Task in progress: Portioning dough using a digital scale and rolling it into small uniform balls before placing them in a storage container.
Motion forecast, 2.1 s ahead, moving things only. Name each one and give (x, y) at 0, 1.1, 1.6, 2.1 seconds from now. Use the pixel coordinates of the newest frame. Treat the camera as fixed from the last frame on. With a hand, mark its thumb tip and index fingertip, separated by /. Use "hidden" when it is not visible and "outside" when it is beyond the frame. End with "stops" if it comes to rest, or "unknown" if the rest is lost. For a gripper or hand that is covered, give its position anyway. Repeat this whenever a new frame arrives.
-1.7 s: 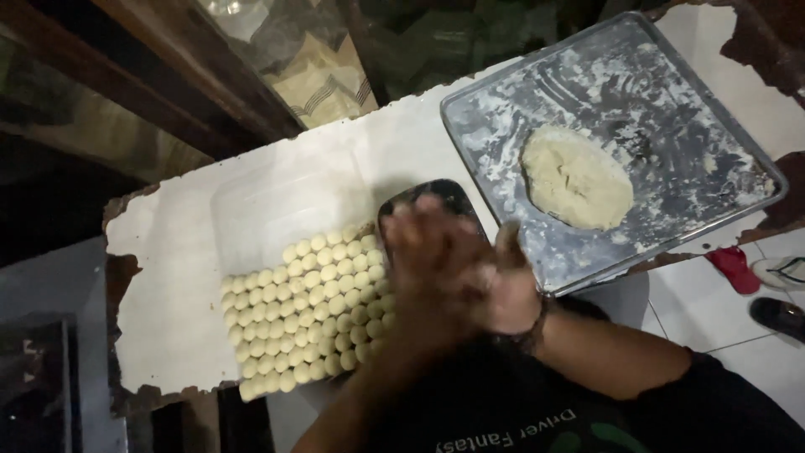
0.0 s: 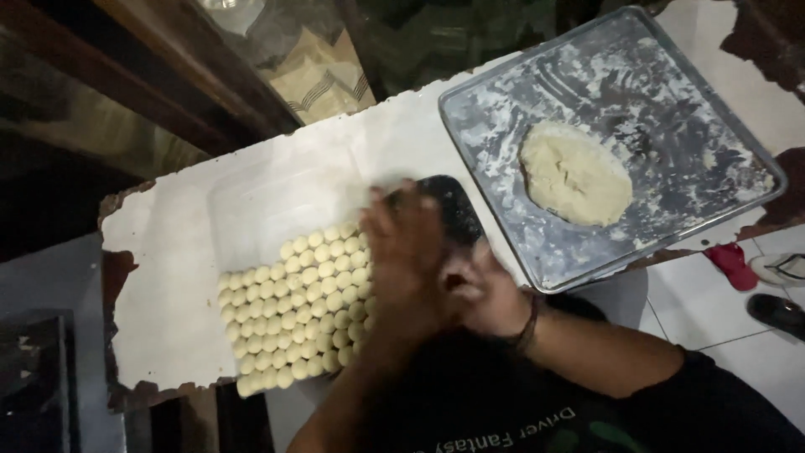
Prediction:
left hand: (474, 277)/(435, 207) (484, 278)/(431, 209) (502, 318)/(459, 223) (481, 283)/(425, 201)
right hand: (457, 250)/(432, 260) (443, 293)/(430, 271) (428, 293)/(411, 267) (438, 295)/(411, 266)

